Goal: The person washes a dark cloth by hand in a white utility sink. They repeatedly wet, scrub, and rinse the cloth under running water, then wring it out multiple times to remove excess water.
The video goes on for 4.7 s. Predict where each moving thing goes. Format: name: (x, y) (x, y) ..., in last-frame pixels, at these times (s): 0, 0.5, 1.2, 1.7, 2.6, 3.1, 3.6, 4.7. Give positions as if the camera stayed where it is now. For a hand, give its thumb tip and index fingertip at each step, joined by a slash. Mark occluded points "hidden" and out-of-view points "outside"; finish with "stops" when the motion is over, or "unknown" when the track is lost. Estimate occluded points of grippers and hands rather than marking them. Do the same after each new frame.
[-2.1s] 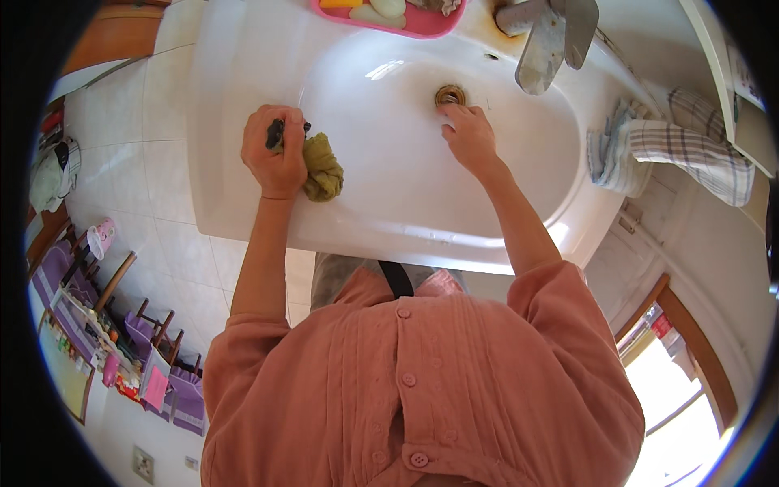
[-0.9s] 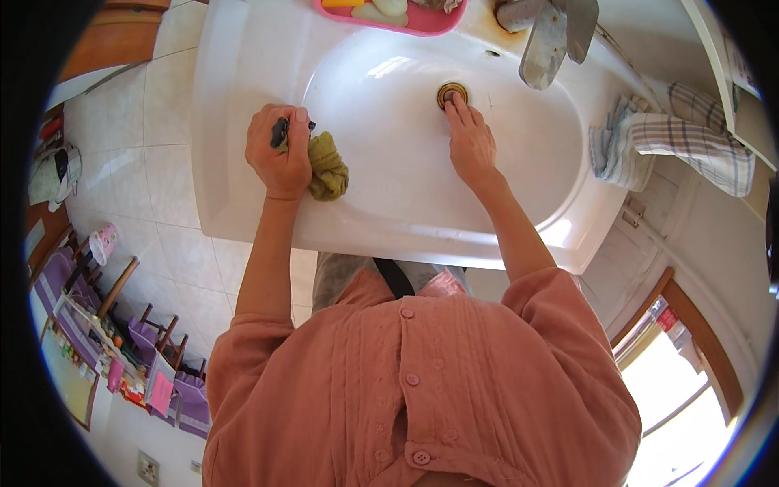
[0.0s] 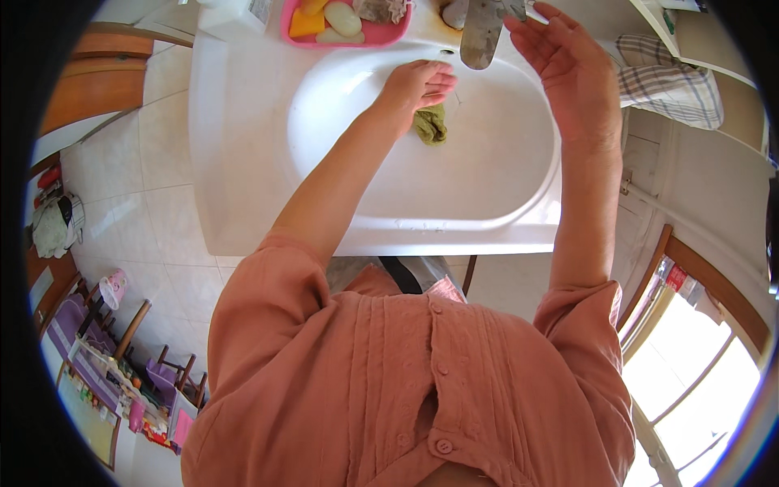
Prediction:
dark gray cloth: hidden hidden (392, 105) (475, 81) (418, 111) (420, 102) (403, 119) (435, 136)
olive green cloth: (430, 123) (428, 114) (427, 121) (435, 105) (468, 142) (388, 83) (385, 81) (405, 96)
left hand: (440, 64)/(447, 72) (414, 95)/(419, 79) (376, 125)/(374, 119) (361, 101)/(354, 99) (375, 101)/(368, 87) (376, 120)/(380, 101) (381, 82)/(394, 96) (399, 126)/(400, 109)
right hand: (557, 25)/(536, 10) (470, 107)/(466, 100) (468, 120)/(468, 111) (503, 122)/(502, 118) (496, 110)/(495, 111) (457, 110)/(460, 100) (413, 105)/(416, 87) (486, 89)/(484, 78)

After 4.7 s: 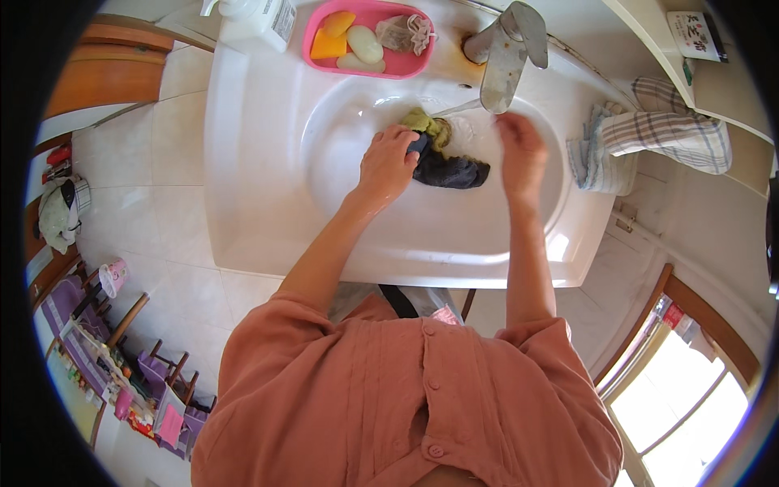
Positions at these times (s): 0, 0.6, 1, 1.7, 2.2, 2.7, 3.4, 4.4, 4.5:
dark gray cloth: (447, 167) (440, 163) (427, 158) (433, 162) (433, 162) (440, 163) (418, 176) (430, 162) (431, 163)
olive green cloth: (425, 125) (425, 125) (425, 125) (425, 125) (422, 122) (429, 137) (418, 151) (376, 174) (368, 177)
left hand: (413, 155)/(414, 138) (399, 160)/(398, 146) (407, 168)/(404, 157) (382, 192)/(376, 194) (392, 199)/(382, 204) (415, 186)/(421, 175) (424, 190)/(418, 193) (393, 156)/(402, 161) (385, 158)/(397, 160)
right hand: (501, 126)/(500, 115) (519, 139)/(521, 115) (451, 152)/(452, 149) (495, 164)/(497, 152) (445, 148)/(452, 146) (459, 166)/(460, 161) (442, 176)/(444, 173) (478, 154)/(476, 153) (487, 155)/(486, 153)

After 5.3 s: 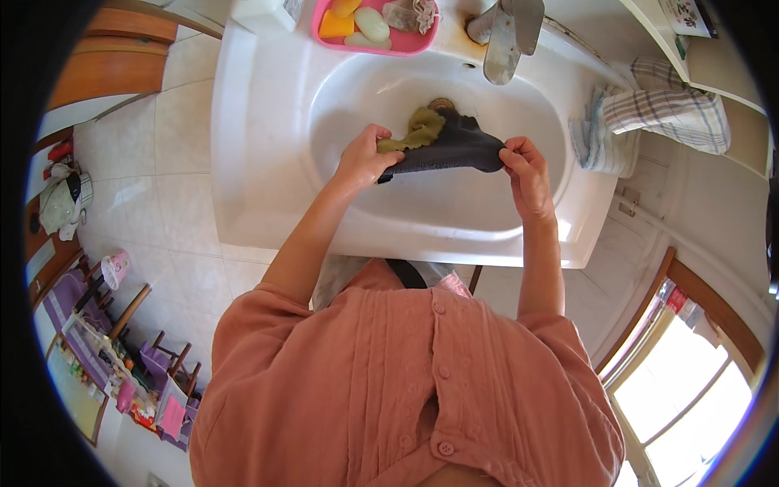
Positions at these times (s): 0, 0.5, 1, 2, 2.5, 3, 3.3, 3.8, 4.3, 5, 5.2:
dark gray cloth: (450, 149) (450, 111) (436, 120) (431, 111) (432, 132) (416, 115) (440, 123) (436, 120) (436, 121) (437, 125) (415, 130)
olive green cloth: (416, 129) hidden hidden hidden hidden hidden (417, 103) (417, 103) (418, 103) (423, 102) (412, 95)
left hand: (396, 148)/(385, 138) (353, 84)/(360, 85) (367, 94)/(365, 90) (414, 106)/(395, 99) (416, 113)/(405, 103) (414, 103)/(414, 108) (408, 118)/(395, 101) (406, 117)/(391, 98) (406, 118)/(392, 98) (401, 106)/(380, 93) (405, 87)/(414, 103)
right hand: (505, 152)/(506, 149) (538, 148)/(541, 131) (516, 140)/(516, 129) (453, 115)/(459, 103) (460, 111)/(470, 106) (391, 134)/(393, 132) (491, 111)/(489, 109) (569, 41)/(551, 21) (565, 46)/(564, 14) (474, 112)/(483, 103) (413, 123)/(413, 112)

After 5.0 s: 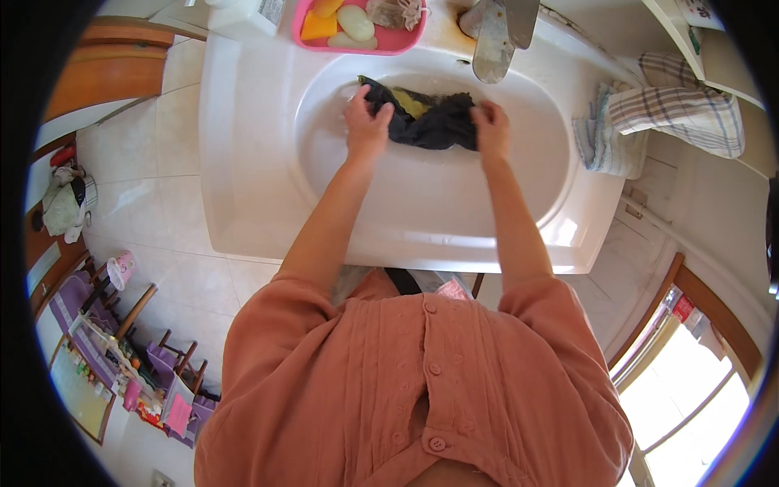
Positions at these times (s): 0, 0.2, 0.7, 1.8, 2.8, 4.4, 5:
dark gray cloth: (431, 124) (408, 131) (431, 124) (381, 133) (418, 110) (421, 118) (410, 127)
olive green cloth: (411, 102) (398, 96) (399, 113) (416, 110) hidden hidden hidden
left hand: (390, 108)/(369, 95) (393, 87)/(404, 103) (397, 112)/(372, 100) (388, 98)/(403, 103) (391, 96)/(361, 92) (399, 118)/(384, 89) (410, 105)/(411, 105)
right hand: (468, 109)/(478, 99) (401, 125)/(401, 114) (463, 113)/(479, 101) (370, 149)/(379, 120) (456, 124)/(467, 102) (447, 156)/(446, 119) (422, 122)/(435, 114)

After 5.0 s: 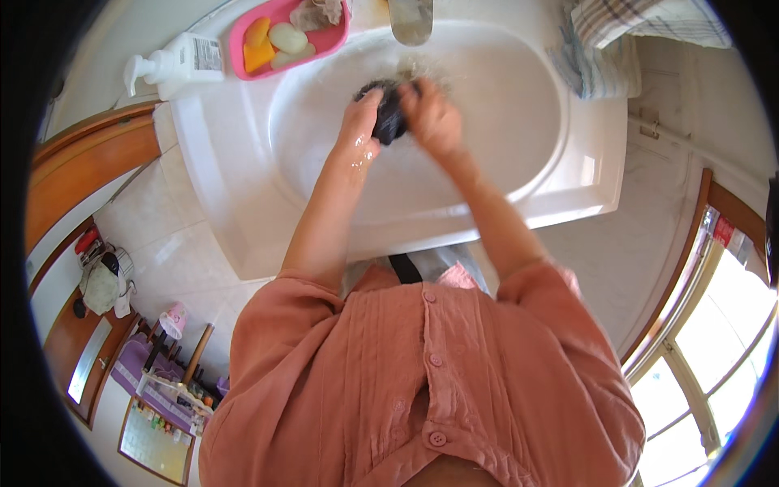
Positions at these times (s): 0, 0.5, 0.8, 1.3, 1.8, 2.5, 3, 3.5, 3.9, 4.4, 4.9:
dark gray cloth: (388, 110) (387, 109) (391, 109) (392, 122) (369, 137) (392, 141) (405, 122) (413, 111) (410, 89) (410, 104) (392, 105)
olive green cloth: hidden hidden hidden hidden hidden hidden hidden hidden (415, 133) (455, 75) (346, 99)
left hand: (382, 88)/(385, 87) (374, 82)/(384, 91) (384, 97)/(389, 93) (381, 93)/(388, 96) (368, 88)/(386, 106) (385, 88)/(423, 100) (392, 92)/(413, 95) (380, 87)/(372, 70) (368, 94)/(355, 70) (363, 124)/(364, 103) (363, 88)/(371, 96)
right hand: (396, 102)/(408, 90) (397, 128)/(382, 96) (378, 105)/(389, 93) (382, 97)/(390, 90) (356, 134)/(367, 123) (369, 152)/(364, 130) (380, 90)/(382, 101) (429, 106)/(432, 89) (453, 92)/(460, 76) (467, 100)/(466, 93) (405, 95)/(424, 69)

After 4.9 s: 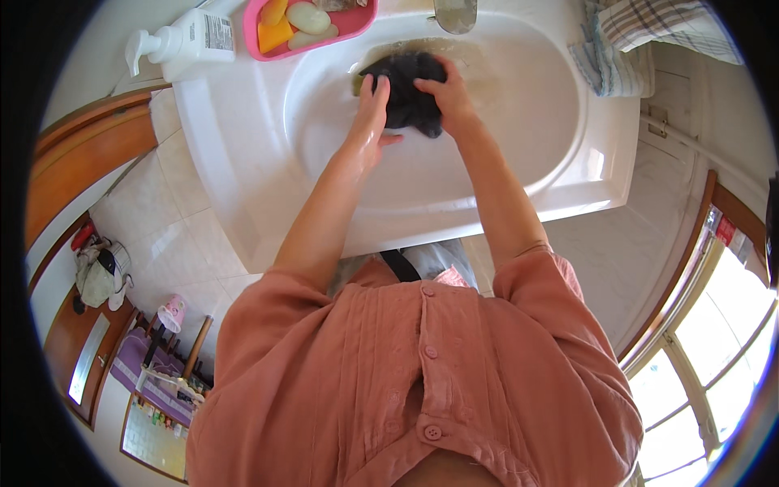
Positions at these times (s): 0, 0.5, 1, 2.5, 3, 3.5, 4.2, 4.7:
dark gray cloth: (408, 91) (413, 84) (372, 102) (448, 110) (413, 93) (356, 101) (368, 96) (370, 91)
left hand: (380, 73)/(385, 82) (378, 71)/(357, 70) (360, 58)/(394, 64) (471, 142)/(467, 124) (418, 133)/(405, 113) (381, 125)/(370, 106) (387, 123)/(377, 103) (388, 116)/(363, 99)
right hand: (422, 82)/(440, 56) (454, 65)/(462, 54) (364, 135)/(356, 108) (433, 73)/(428, 66) (445, 67)/(453, 54) (429, 106)/(420, 86) (444, 95)/(432, 79) (444, 104)/(429, 85)

